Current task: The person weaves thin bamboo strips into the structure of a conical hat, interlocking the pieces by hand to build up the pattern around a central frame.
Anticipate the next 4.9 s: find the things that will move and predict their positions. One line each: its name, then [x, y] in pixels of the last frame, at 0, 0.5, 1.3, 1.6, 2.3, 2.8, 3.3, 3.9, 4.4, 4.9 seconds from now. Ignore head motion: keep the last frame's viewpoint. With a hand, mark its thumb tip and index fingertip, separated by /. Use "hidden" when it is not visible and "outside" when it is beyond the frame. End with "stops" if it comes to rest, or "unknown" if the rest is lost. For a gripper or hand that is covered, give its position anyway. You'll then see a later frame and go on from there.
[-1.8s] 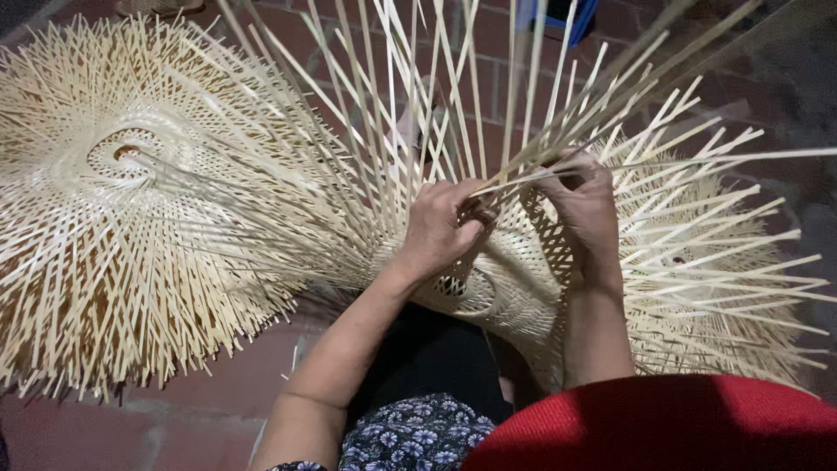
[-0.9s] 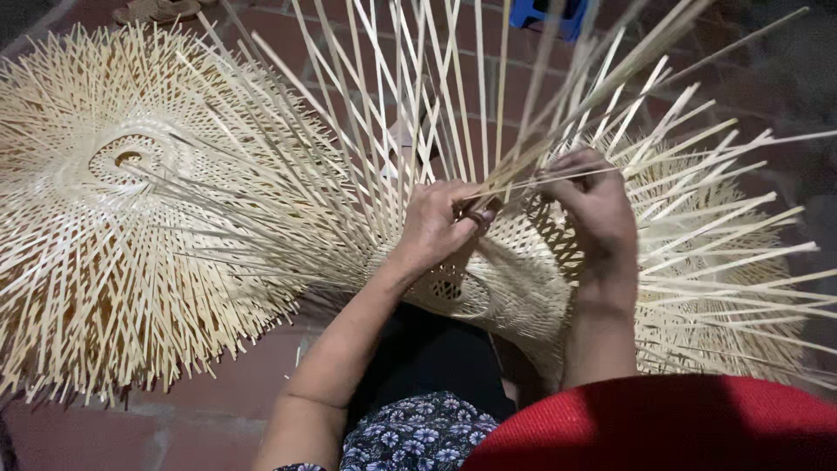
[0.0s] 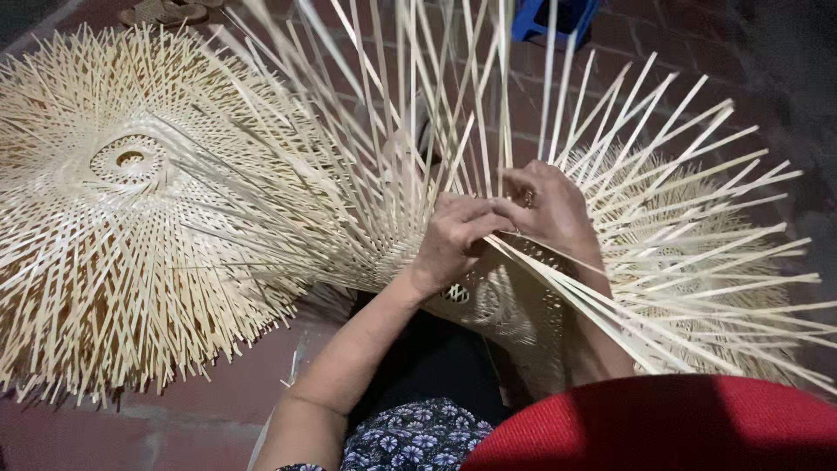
left hand: [516, 236]/[510, 221] [492, 218]/[482, 217] [510, 234]/[509, 228] [490, 207]/[487, 206] [484, 203]/[468, 198] [504, 219]/[489, 184] [516, 235]/[509, 228] [490, 226]/[494, 207] [495, 219]/[491, 211] [488, 211]/[478, 208]
right hand: [499, 213]/[506, 182] [541, 177]/[538, 157] [500, 203]/[505, 198] [562, 225]/[542, 209] [541, 179]/[534, 173] [545, 189]/[557, 183] [512, 206]/[513, 179] [542, 170]/[549, 149] [506, 196]/[507, 189] [555, 220]/[534, 217]

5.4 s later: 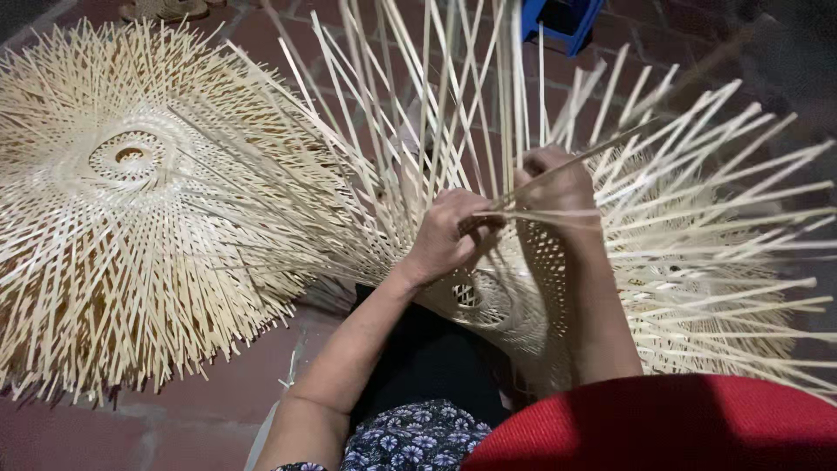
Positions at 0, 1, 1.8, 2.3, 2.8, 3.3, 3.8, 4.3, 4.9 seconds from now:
left hand: [502, 227]/[498, 220] [509, 210]/[499, 210] [477, 194]/[460, 181] [509, 222]/[482, 208] [507, 223]/[501, 198] [487, 209]/[486, 202] [502, 223]/[497, 211] [508, 228]/[499, 215] [493, 214]/[478, 211]
right hand: [516, 169]/[519, 168] [544, 180]/[536, 194] [535, 172]/[526, 160] [527, 169]/[534, 166] [511, 176]/[510, 181] [552, 212]/[545, 203] [513, 170]/[520, 153] [505, 190]/[501, 174] [538, 188]/[528, 183]

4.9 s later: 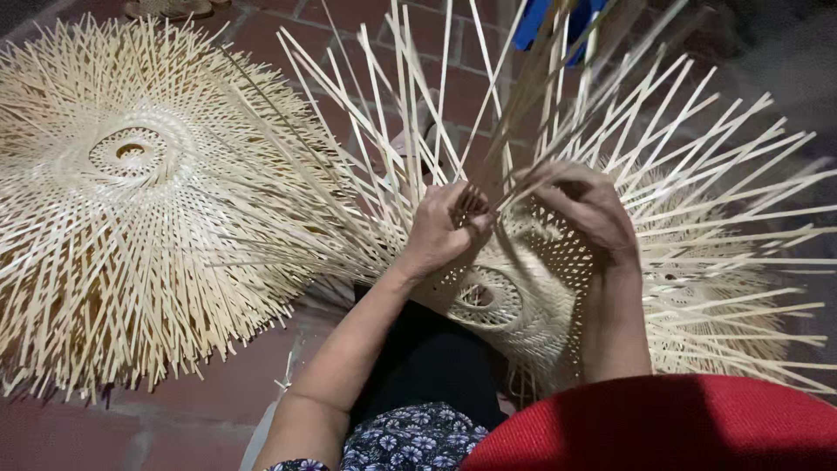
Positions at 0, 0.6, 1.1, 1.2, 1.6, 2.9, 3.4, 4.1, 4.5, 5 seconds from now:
partly woven bamboo hat with long loose strips: [515, 279] [514, 262] [535, 190] [553, 104] [508, 221] [505, 270] stops
left hand: [491, 218]/[477, 215] [482, 217]/[475, 199] [456, 104]/[467, 91] [495, 32]/[493, 17] [470, 201]/[452, 202] [487, 233]/[485, 190] [496, 229]/[487, 212] [485, 221]/[488, 203] [493, 221]/[496, 209] [501, 224]/[503, 210]
right hand: [535, 191]/[525, 186] [546, 166]/[535, 163] [586, 82]/[589, 72] [657, 9]/outside [557, 168]/[564, 144] [534, 184]/[525, 158] [520, 204]/[521, 191] [541, 188]/[537, 167] [533, 181]/[531, 174] [506, 210]/[510, 182]

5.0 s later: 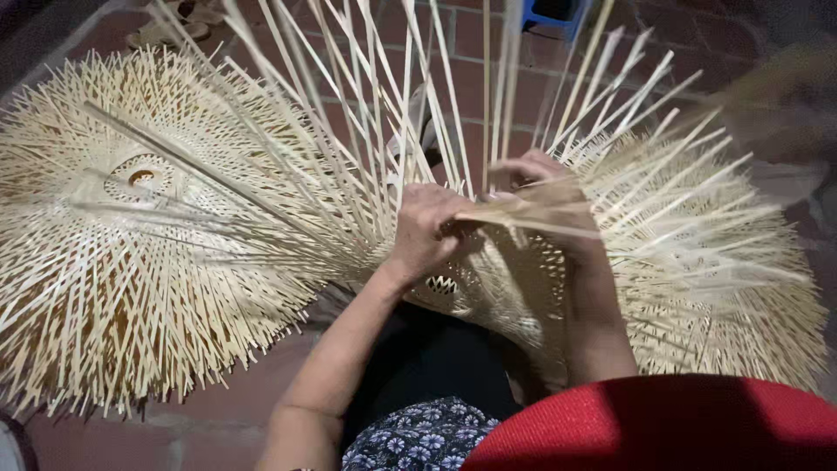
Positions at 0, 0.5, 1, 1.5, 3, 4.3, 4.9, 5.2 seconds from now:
left hand: [486, 223]/[485, 209] [472, 216]/[476, 197] [473, 212]/[481, 202] [472, 206]/[478, 199] [474, 202]/[475, 198] [488, 213]/[462, 186] [480, 212]/[469, 198] [483, 220]/[477, 205]
right hand: [491, 207]/[493, 178] [519, 189]/[515, 192] [519, 173]/[537, 138] [497, 189]/[498, 179] [496, 199]/[492, 198] [515, 174]/[509, 155] [496, 175]/[484, 166] [485, 206]/[469, 176]

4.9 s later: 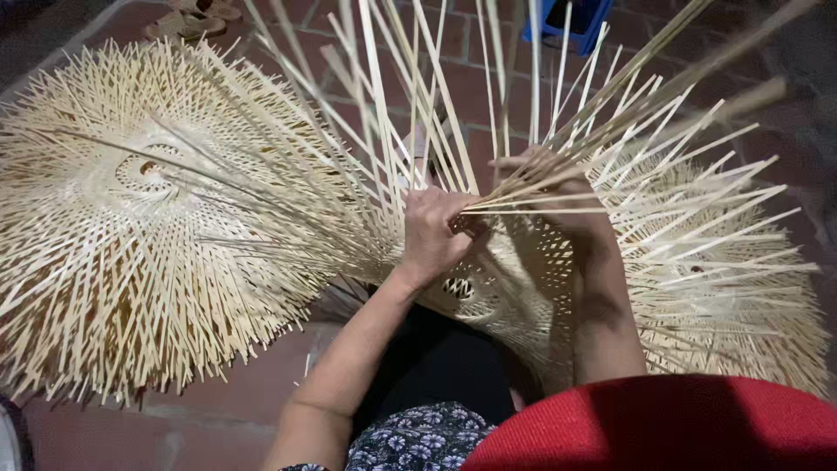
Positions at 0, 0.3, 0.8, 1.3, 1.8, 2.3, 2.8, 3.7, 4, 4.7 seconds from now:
left hand: [490, 220]/[480, 205] [494, 227]/[487, 212] [496, 234]/[491, 222] [473, 226]/[474, 204] [493, 227]/[491, 212] [497, 225]/[494, 218] [483, 223]/[482, 214] [490, 222]/[488, 210] [500, 226]/[498, 215] [498, 226]/[500, 216]
right hand: [507, 184]/[496, 174] [498, 213]/[483, 183] [494, 196]/[495, 190] [547, 201]/[529, 192] [512, 174]/[516, 163] [487, 195]/[498, 188] [526, 171]/[531, 147] [509, 180]/[512, 170] [488, 178]/[484, 168] [494, 200]/[513, 199]

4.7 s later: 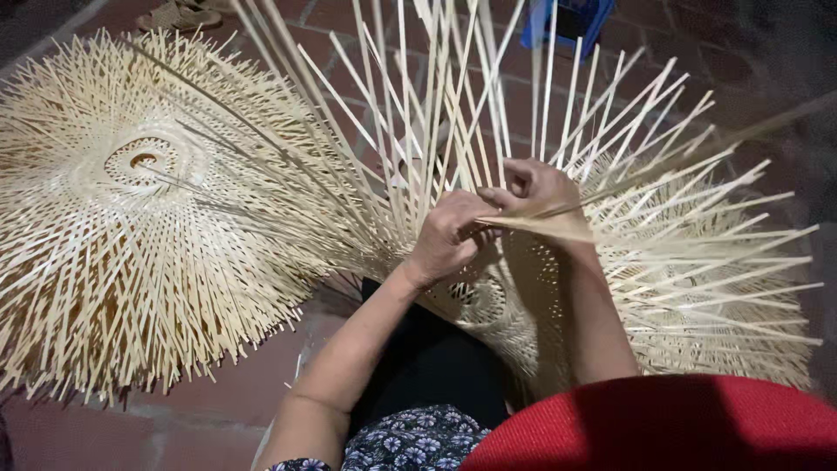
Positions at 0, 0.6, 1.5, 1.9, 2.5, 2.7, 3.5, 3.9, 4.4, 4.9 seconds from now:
left hand: [498, 226]/[500, 217] [488, 216]/[493, 204] [481, 206]/[488, 204] [486, 212]/[488, 206] [493, 218]/[491, 194] [468, 204]/[439, 168] [504, 229]/[469, 169] [498, 224]/[484, 198] [474, 207]/[473, 200] [498, 226]/[496, 211]
right hand: [493, 200]/[511, 199] [516, 170]/[535, 136] [515, 184]/[518, 178] [489, 187]/[493, 184] [503, 171]/[519, 133] [518, 165]/[525, 142] [527, 154]/[529, 156] [527, 168]/[530, 167] [576, 220]/[546, 205] [507, 171]/[512, 138]

